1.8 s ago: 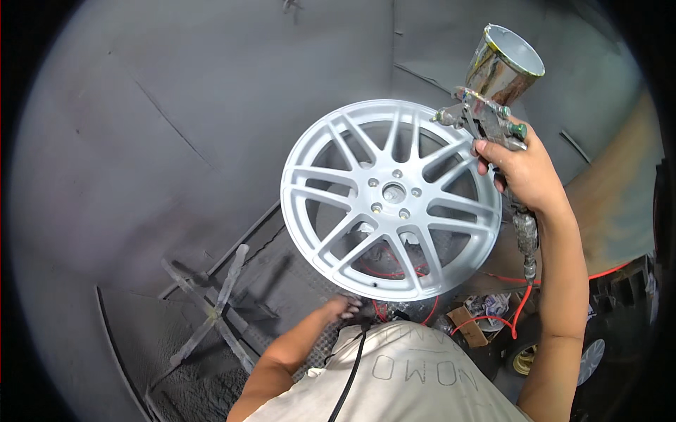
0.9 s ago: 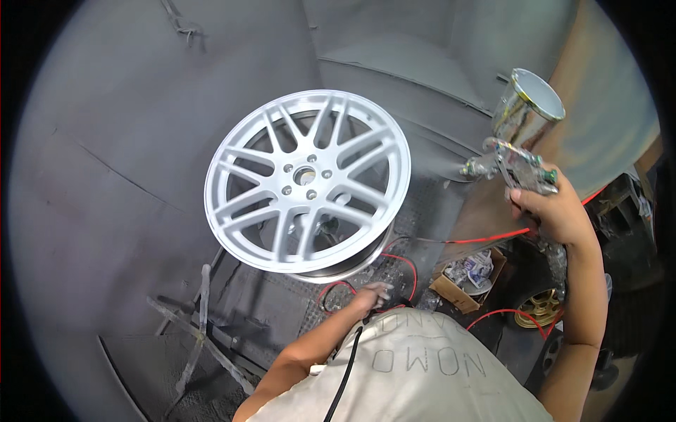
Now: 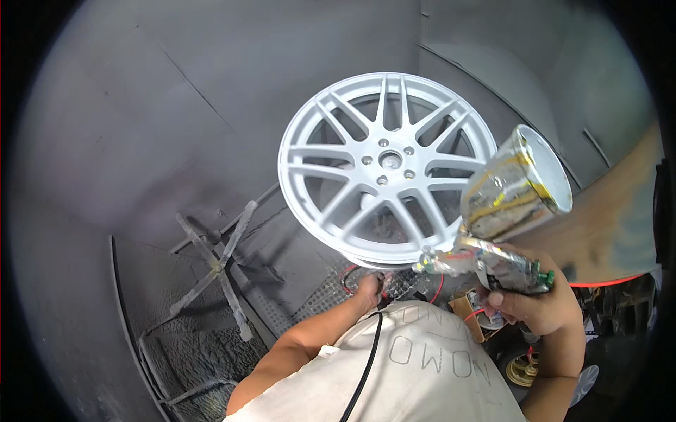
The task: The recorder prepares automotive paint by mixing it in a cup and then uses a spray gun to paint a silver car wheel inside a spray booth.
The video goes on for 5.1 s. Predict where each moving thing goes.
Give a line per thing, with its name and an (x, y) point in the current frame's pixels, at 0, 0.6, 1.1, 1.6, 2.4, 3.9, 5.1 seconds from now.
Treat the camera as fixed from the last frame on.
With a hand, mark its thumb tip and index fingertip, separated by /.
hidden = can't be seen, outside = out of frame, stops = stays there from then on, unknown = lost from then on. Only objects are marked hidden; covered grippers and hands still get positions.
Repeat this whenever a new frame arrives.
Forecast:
metal spray gun with paint cup: (502, 248) (500, 116) (539, 147) (465, 163) (503, 120) (488, 130) (552, 188)
silver car wheel: (390, 166) (401, 164) (402, 163) (403, 159) (398, 157) (394, 164) (406, 156)
red air hose: (475, 314) (485, 322) (493, 349) (479, 266) (488, 316) (472, 327) (547, 270)
left hand: (382, 279)/(384, 271) (375, 272)/(381, 268) (333, 236)/(340, 234) (374, 257)/(381, 257) (368, 262)/(371, 257) (387, 273)/(391, 272) (392, 256)/(400, 257)
right hand: (490, 303)/(476, 264) (480, 151)/(483, 147) (519, 175)/(521, 157) (456, 216)/(441, 166) (483, 152)/(480, 123) (467, 169)/(465, 143) (549, 218)/(540, 202)

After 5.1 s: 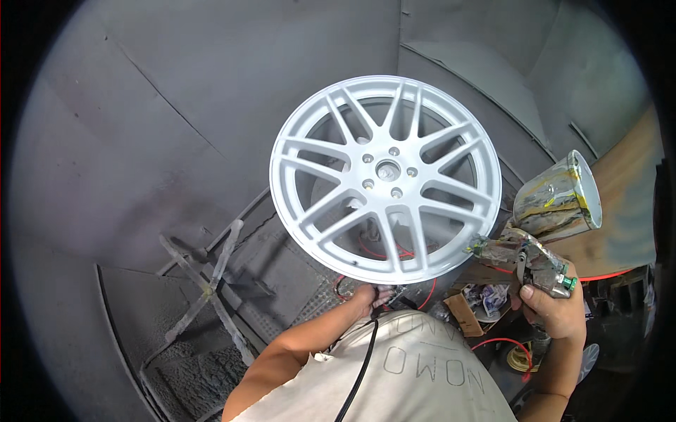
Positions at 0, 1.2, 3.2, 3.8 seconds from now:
metal spray gun with paint cup: (536, 251) (576, 286) (593, 245) (608, 220)
silver car wheel: (387, 175) (386, 164) (438, 160) (438, 163)
red air hose: (512, 344) (535, 358) (574, 338) (555, 357)
left hand: (374, 280)/(383, 280) (426, 284)/(429, 287) (407, 281)/(409, 281) (388, 295)/(390, 294)
right hand: (525, 291)/(520, 264) (559, 312)/(558, 299) (599, 293)/(576, 242) (592, 238)/(589, 231)

